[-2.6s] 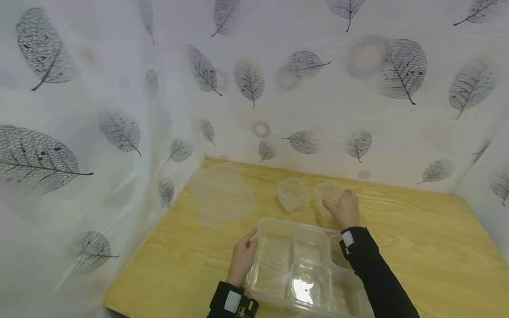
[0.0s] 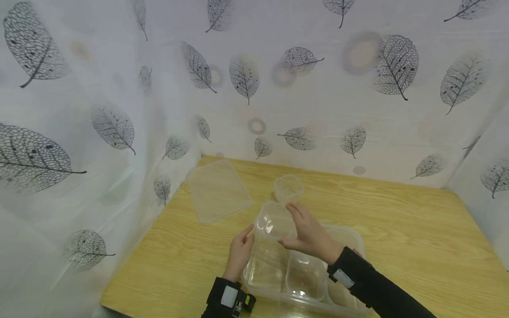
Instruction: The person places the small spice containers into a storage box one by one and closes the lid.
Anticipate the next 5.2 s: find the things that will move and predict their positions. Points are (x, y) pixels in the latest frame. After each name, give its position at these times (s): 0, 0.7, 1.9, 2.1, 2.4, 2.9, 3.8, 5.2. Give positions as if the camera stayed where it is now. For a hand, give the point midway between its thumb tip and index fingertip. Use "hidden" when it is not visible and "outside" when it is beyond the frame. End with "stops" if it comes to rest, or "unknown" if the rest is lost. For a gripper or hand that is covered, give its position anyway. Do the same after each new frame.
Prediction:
small clear plastic container: (275, 222) (273, 226) (272, 235) stops
right hand: (283, 223) (280, 228) stops

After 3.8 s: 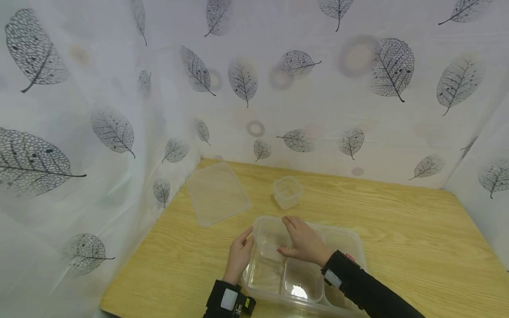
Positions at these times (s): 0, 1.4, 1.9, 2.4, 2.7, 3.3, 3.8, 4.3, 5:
right hand: (280, 233) (280, 233) (283, 221) (287, 206) (289, 195) (290, 188) (291, 192) stops

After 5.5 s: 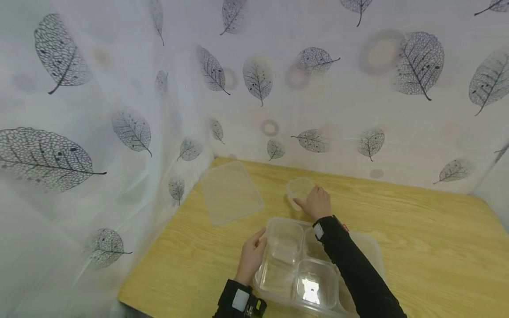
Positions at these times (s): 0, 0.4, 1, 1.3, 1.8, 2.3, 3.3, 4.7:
small clear plastic container: (301, 193) (301, 193) (301, 193) (301, 193) (300, 194) (299, 191) (288, 190) (277, 266)
right hand: (306, 194) (306, 193) (305, 194) (305, 193) (304, 193) (305, 187) (295, 188) (286, 260)

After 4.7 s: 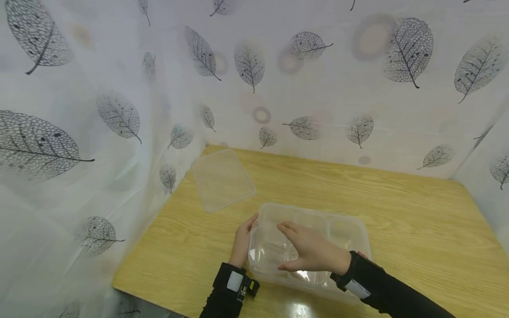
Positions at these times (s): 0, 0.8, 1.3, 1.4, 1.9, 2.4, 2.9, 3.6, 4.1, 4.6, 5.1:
right hand: (279, 244) (279, 244) (280, 240) (281, 240) (282, 250) (280, 253) (280, 255) (338, 232) (372, 243) (371, 250) (374, 250)

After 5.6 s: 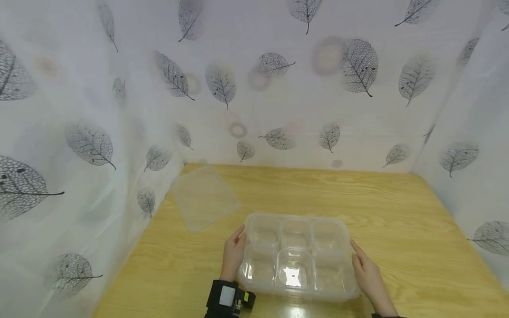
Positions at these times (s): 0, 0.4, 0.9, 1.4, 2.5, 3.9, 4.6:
left hand: (244, 229) (244, 229) (244, 231) (244, 232) (245, 230) (190, 235) (193, 231)

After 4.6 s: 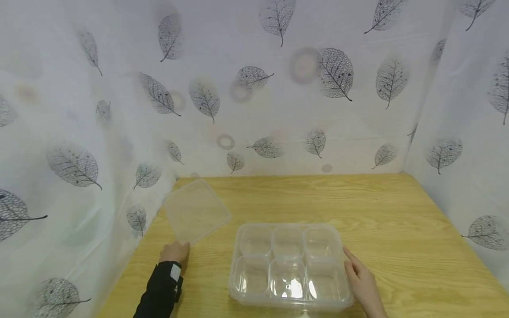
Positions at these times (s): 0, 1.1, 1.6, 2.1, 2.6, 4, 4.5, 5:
translucent rectangular box lid: (196, 212) (196, 214) (196, 218) (194, 218) (197, 212) (266, 243) (284, 268) (287, 266)
left hand: (183, 246) (178, 245) (175, 251) (174, 249) (176, 233) (208, 238) (223, 248) (222, 237)
right hand: (346, 254) (345, 254) (345, 255) (345, 254) (346, 254) (367, 252) (361, 255) (351, 261)

